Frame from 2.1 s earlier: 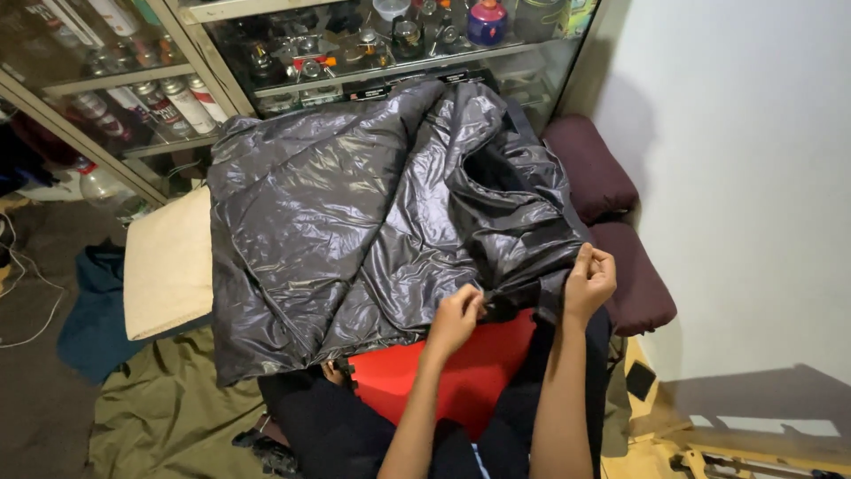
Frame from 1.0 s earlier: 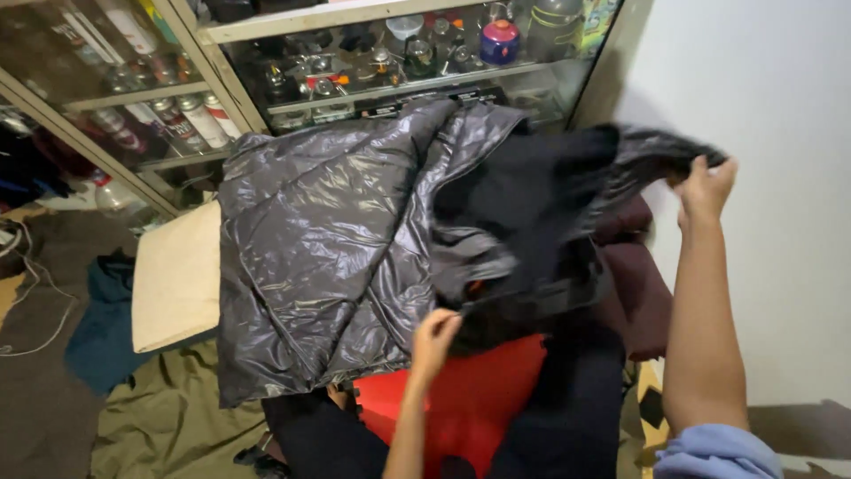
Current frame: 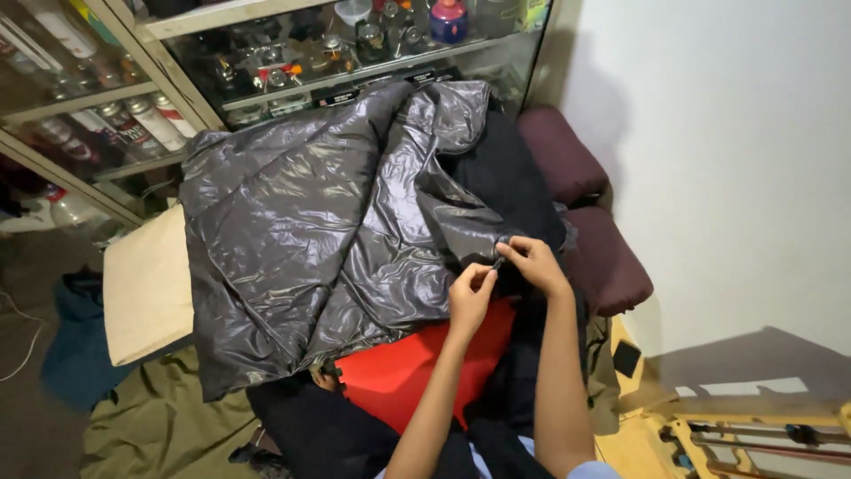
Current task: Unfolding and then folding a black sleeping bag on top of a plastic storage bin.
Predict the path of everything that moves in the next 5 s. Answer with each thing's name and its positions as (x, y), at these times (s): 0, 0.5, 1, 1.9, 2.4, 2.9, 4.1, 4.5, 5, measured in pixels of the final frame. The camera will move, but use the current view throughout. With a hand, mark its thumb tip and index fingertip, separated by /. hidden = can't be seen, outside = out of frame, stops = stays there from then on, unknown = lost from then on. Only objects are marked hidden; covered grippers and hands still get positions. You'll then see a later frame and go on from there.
left hand: (495, 271)/(495, 269) (464, 284)/(464, 284) (443, 283)/(444, 284) (391, 298)/(391, 297) (404, 298)/(399, 297) (349, 289)/(353, 289) (380, 296)/(382, 299) (334, 321)/(337, 319) (348, 327)/(346, 321)
right hand: (497, 248)/(506, 261) (535, 233)/(528, 246) (460, 263)/(463, 265) (480, 238)/(477, 235) (415, 265)/(416, 267) (421, 261)/(420, 262) (422, 258)/(418, 260) (423, 258)/(419, 269) (353, 290)/(354, 294)

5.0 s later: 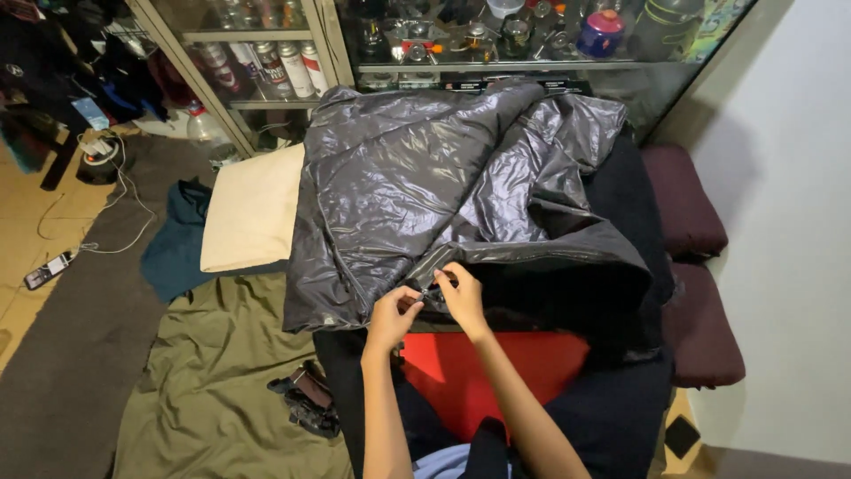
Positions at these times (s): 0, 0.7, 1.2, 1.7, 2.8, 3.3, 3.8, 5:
shiny black sleeping bag: (465, 210) (468, 210) (473, 205) (510, 196) stops
left hand: (422, 305)/(421, 298) (359, 322)/(350, 347) (342, 221)/(331, 227) (516, 242)/(500, 237) (448, 269)/(452, 272) (447, 275)/(451, 274) (422, 282)/(424, 277) (424, 300)/(430, 295)
right hand: (437, 272)/(436, 276) (482, 288)/(484, 287) (550, 288)/(552, 285) (556, 295)/(550, 291) (493, 219)/(488, 218) (486, 272)/(476, 258) (461, 298)/(458, 281) (517, 253)/(525, 257)

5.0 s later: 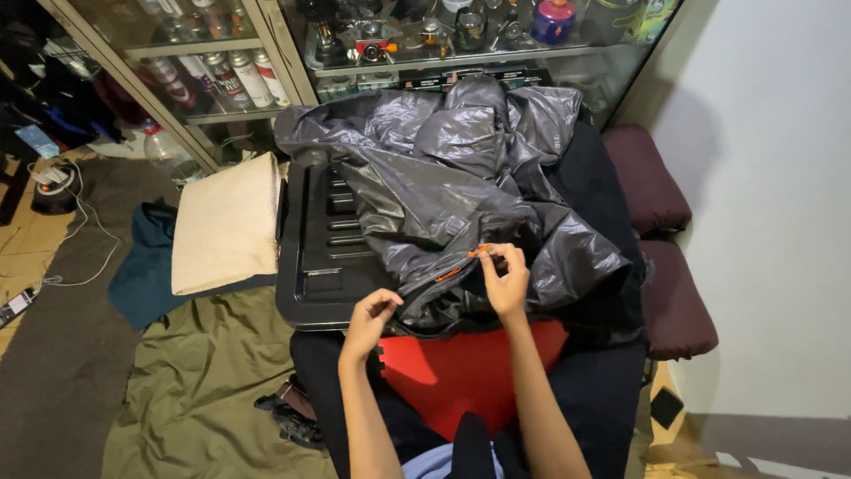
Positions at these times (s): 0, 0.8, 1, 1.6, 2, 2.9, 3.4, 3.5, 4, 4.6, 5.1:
shiny black sleeping bag: (472, 200) (477, 200) (478, 202) (472, 203) (472, 207) (469, 210) (455, 214) (455, 214) (450, 217) stops
left hand: (395, 306)/(401, 301) (450, 271)/(451, 272) (438, 270)/(438, 271) (370, 276)/(370, 277) (466, 278)/(472, 270) (411, 266)/(409, 268) (323, 284)/(322, 287) (321, 292)/(319, 292) (459, 279)/(468, 271) (438, 269)/(436, 268) (401, 271)/(401, 272)
right hand: (483, 250)/(491, 254) (483, 249)/(490, 253) (485, 247)/(493, 252) (526, 244)/(528, 248) (495, 247)/(500, 250) (488, 248)/(492, 253) (500, 248)/(503, 251) (499, 251)/(505, 254) (487, 254)/(493, 256) (511, 248)/(515, 252) (531, 259)/(543, 261)

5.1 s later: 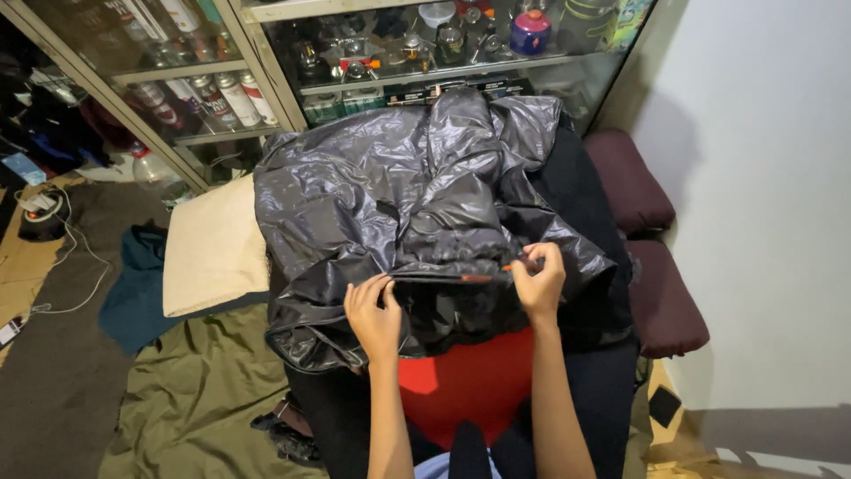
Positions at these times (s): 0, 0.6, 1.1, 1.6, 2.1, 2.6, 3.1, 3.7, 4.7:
left hand: (392, 280)/(392, 281) (388, 295)/(387, 295) (377, 288)/(375, 288) (373, 289)/(370, 288) (357, 291)/(351, 285) (485, 280)/(483, 274) (469, 277)/(468, 274) (413, 276)/(412, 276) (465, 276)/(460, 272)
right hand: (519, 262)/(530, 263) (499, 274)/(497, 259) (506, 275)/(508, 275) (477, 277)/(484, 273) (522, 260)/(531, 252) (494, 254)/(503, 251) (505, 249)/(511, 251) (513, 248)/(520, 252) (470, 255)/(487, 254)

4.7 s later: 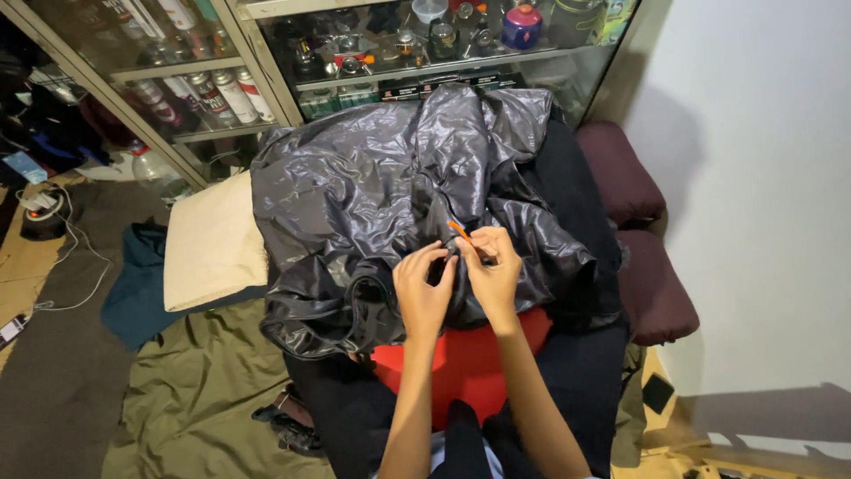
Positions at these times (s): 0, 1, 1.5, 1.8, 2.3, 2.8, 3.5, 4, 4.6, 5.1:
left hand: (454, 259)/(448, 255) (395, 265)/(394, 270) (447, 275)/(435, 239) (459, 295)/(459, 282) (455, 317)/(460, 291) (455, 313)/(460, 297) (326, 336)/(320, 348) (273, 264)/(278, 246) (353, 243)/(355, 248) (357, 244)/(357, 244)
right hand: (459, 239)/(474, 237) (495, 229)/(508, 235) (465, 243)/(479, 239) (485, 265)/(482, 233) (497, 259)/(497, 253) (475, 234)/(470, 224) (464, 230)/(467, 225) (526, 162)/(524, 157) (432, 244)/(438, 249) (418, 246)/(420, 240)

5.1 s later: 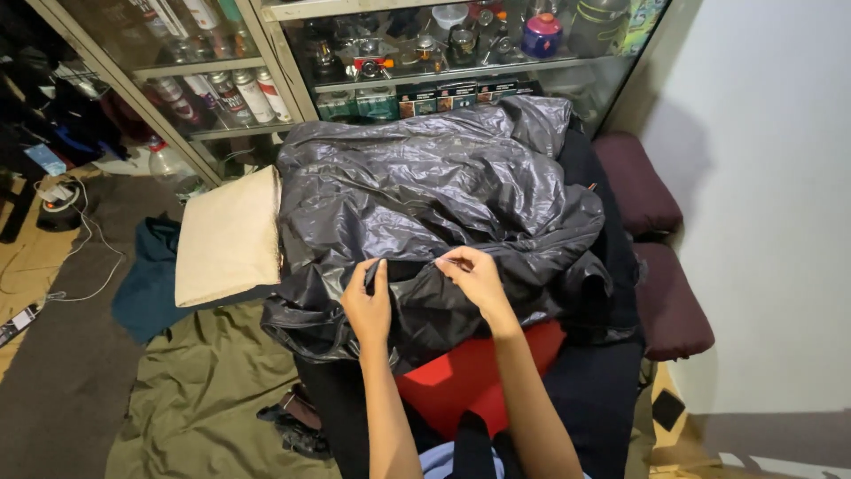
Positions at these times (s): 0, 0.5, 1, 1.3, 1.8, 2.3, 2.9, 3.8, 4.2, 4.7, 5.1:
left hand: (381, 261)/(381, 261) (355, 266)/(353, 265) (457, 270)/(457, 267) (467, 275)/(464, 275) (408, 270)/(407, 271) (473, 273)/(469, 268) (426, 263)/(426, 263) (454, 276)/(448, 272) (428, 273)/(429, 272) (455, 337)/(418, 260) (402, 303)/(394, 283)
right hand: (439, 264)/(440, 257) (483, 250)/(485, 247) (484, 257)/(486, 251) (494, 255)/(495, 251) (522, 248)/(524, 244) (486, 253)/(488, 251) (517, 245)/(518, 243) (479, 263)/(482, 260) (519, 248)/(521, 248) (514, 245)/(517, 249) (526, 262)/(529, 255)

